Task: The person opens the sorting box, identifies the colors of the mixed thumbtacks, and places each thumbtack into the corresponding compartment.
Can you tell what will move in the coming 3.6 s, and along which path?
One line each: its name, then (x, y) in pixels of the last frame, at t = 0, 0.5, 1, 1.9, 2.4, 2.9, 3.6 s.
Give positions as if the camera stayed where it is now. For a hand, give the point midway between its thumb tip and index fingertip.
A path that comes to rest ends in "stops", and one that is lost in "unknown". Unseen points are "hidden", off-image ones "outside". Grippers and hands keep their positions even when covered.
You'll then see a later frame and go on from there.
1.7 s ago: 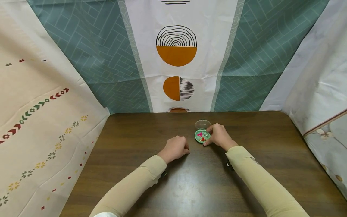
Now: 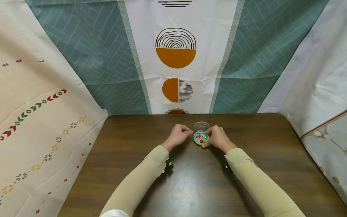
small thumbtack: (193, 131) (200, 134) hidden hidden hidden hidden hidden
left hand: (191, 133) (199, 134) (202, 137) (201, 134) (187, 121) (195, 123) (196, 130)

